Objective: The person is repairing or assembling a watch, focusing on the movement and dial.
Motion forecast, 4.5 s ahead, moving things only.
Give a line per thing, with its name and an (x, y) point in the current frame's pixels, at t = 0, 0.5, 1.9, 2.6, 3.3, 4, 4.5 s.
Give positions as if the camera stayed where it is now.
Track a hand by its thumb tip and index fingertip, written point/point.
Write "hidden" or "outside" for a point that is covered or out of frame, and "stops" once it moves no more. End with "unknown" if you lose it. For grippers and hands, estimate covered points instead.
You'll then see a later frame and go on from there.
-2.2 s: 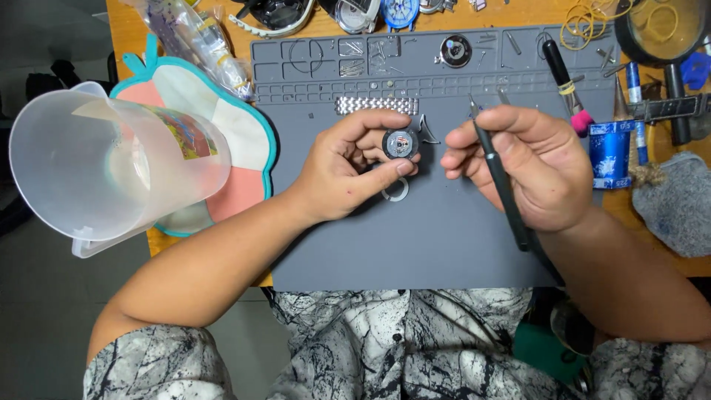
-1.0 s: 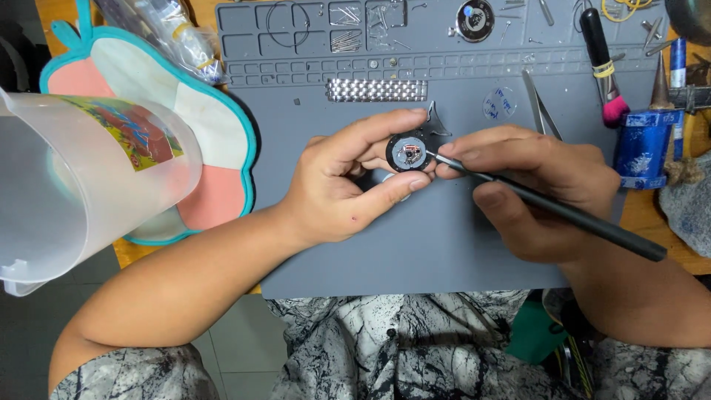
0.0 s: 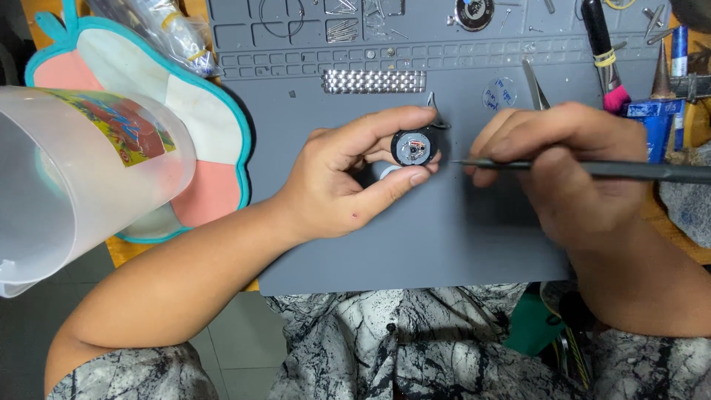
dark gray precision screwdriver: (589, 169) (480, 173) (480, 182) (482, 182) (487, 178) (493, 186) (489, 185)
black watch dial: (413, 147) (429, 146) (432, 157) (433, 152) (436, 149) (433, 159) (435, 145)
small round watch movement: (413, 148) (430, 147) (434, 161) (433, 157) (438, 157) (438, 174) (446, 168)
left hand: (419, 180)/(428, 113) (416, 171)/(431, 109) (411, 175)/(442, 131) (414, 176)/(442, 125) (405, 163)/(444, 118) (408, 182)/(432, 137) (418, 181)/(431, 112)
right hand: (537, 163)/(502, 152) (433, 167)/(450, 157) (438, 176)/(451, 170) (438, 170)/(455, 169) (442, 173)/(453, 168) (446, 195)/(462, 180) (439, 188)/(456, 180)

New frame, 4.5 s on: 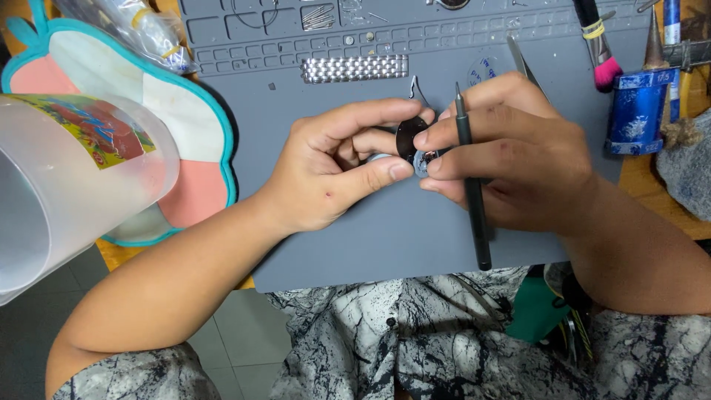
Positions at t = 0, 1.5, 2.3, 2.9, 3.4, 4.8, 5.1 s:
dark gray precision screwdriver: (471, 178) (497, 172) (503, 170) (513, 166) (538, 163) (532, 209) (535, 203)
black watch dial: (414, 139) (416, 149) (420, 159) (422, 157) (409, 153) (411, 161) (410, 161)
small round watch movement: (427, 162) hidden hidden hidden hidden (466, 115) (466, 115)
left hand: (401, 176)/(409, 104) (404, 168)/(407, 126) (403, 167)/(406, 169) (409, 175)/(403, 143) (417, 185)/(405, 124) (419, 195)/(407, 132) (417, 195)/(405, 132)
right hand: (421, 183)/(437, 174) (442, 160)/(443, 155) (437, 164)/(436, 165) (436, 163)/(440, 162) (478, 142)/(472, 98) (448, 235)/(455, 172) (462, 234)/(459, 170)

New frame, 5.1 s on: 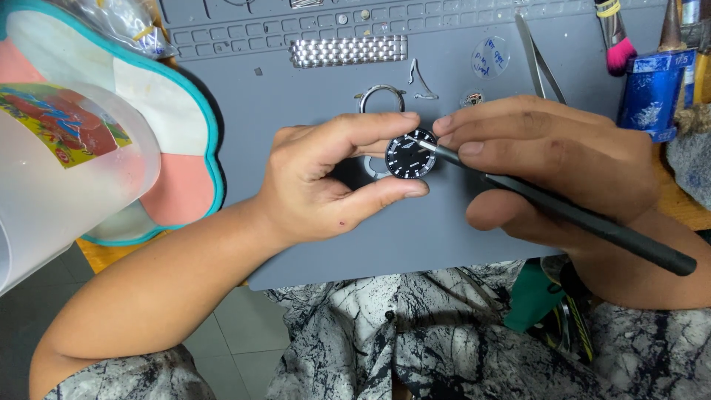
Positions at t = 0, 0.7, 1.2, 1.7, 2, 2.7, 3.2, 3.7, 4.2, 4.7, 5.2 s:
dark gray precision screwdriver: (551, 203) (550, 190) (537, 186) (533, 186) (545, 189) (508, 211) (499, 206) (496, 204) (495, 201) (509, 192) (562, 160)
black watch dial: (410, 154) (407, 150) (402, 141) (402, 143) (405, 143) (398, 126) (396, 124) (397, 127) (400, 125) (398, 132) (401, 139)
left hand: (418, 191)/(405, 122) (410, 182)/(406, 120) (406, 181)/(402, 114) (403, 181)/(399, 117) (404, 185)/(408, 111) (388, 144)/(395, 122) (388, 142)/(390, 122) (389, 146)/(392, 124) (398, 149)/(394, 125) (393, 149)/(389, 137) (394, 157)/(397, 144)
right hand: (467, 236)/(465, 166) (450, 159)/(464, 157) (444, 165)/(459, 153) (444, 172)/(457, 149) (466, 181)/(470, 151) (441, 197)/(465, 179) (423, 177)/(451, 167) (423, 175)/(450, 166) (423, 160)/(449, 157) (427, 164)/(450, 150) (449, 153)/(470, 142)

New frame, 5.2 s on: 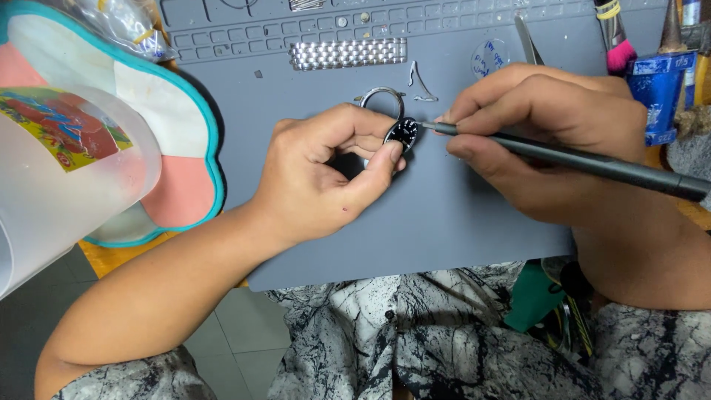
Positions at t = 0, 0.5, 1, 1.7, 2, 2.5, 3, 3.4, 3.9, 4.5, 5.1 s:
dark gray precision screwdriver: (561, 157) (492, 201) (539, 158) (568, 124) (565, 114) (564, 109) (561, 145) (557, 152) (553, 177) (550, 180) (551, 191)
left hand: (394, 155)/(397, 141) (392, 144)/(395, 126) (390, 146)/(394, 137) stops
right hand: (449, 150)/(470, 139) (419, 153)/(442, 147) (435, 150)/(456, 136) (464, 130)/(473, 124) (469, 124)/(477, 119) (475, 125)/(483, 119) (466, 142)/(483, 132) (466, 147)/(488, 131) (446, 167)/(472, 148) (445, 167)/(475, 150) (451, 179)/(479, 159)

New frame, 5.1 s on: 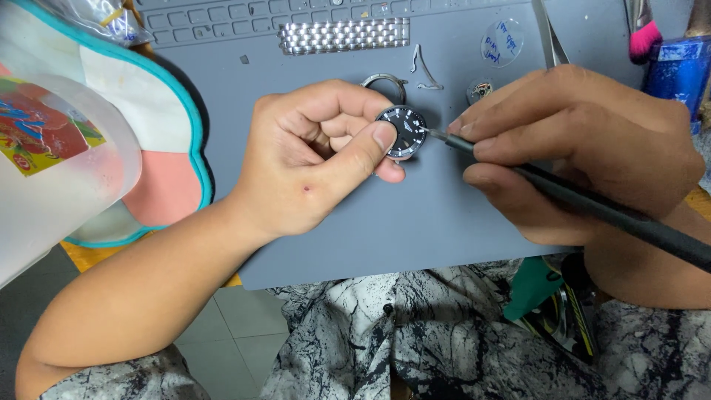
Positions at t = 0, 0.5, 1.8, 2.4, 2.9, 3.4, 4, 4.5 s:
dark gray precision screwdriver: (571, 194) (571, 197) (571, 191) (557, 175) (588, 157) (632, 68) (632, 80) (586, 80)
black watch dial: (400, 132) (401, 134) (400, 126) (388, 129) (355, 98) (319, 63) (347, 69) (364, 93)
left hand: (386, 142)/(393, 129) (388, 143)/(394, 131) (389, 138)/(392, 112) (404, 158)/(408, 126) (351, 84)/(356, 75) (314, 68)/(322, 13) (344, 85)/(337, 28) (362, 101)/(362, 65)
right hand: (460, 178)/(491, 157) (462, 176)/(497, 155) (476, 182)/(504, 163) (462, 174)/(485, 143) (503, 150)/(524, 122) (657, 29)/(550, 35) (565, 47)/(551, 23) (476, 58)/(498, 55)

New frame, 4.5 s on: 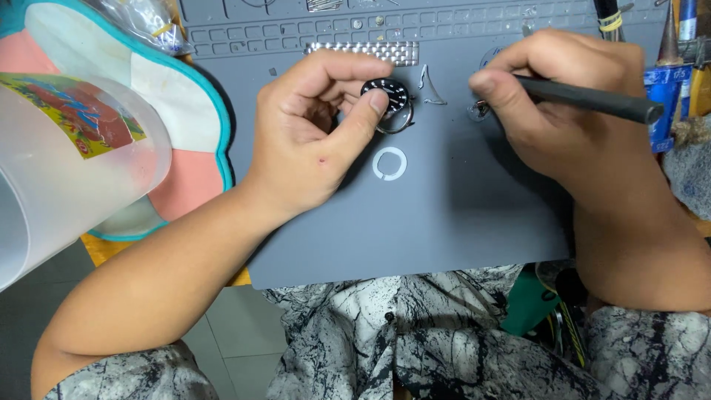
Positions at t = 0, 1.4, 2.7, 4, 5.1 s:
dark gray precision screwdriver: (569, 94) (486, 167) (493, 174) (497, 94) (494, 84)
black watch dial: (384, 98) (399, 89) (406, 91) (375, 68) (374, 62)
left hand: (382, 105)/(385, 74) (378, 101)/(393, 64) (381, 110)/(402, 69) (367, 93)/(382, 35) (370, 90)/(382, 36)
right hand: (477, 75)/(496, 73) (439, 162)/(448, 140) (444, 155)/(444, 146) (517, 105)/(548, 101) (515, 82)/(538, 90)

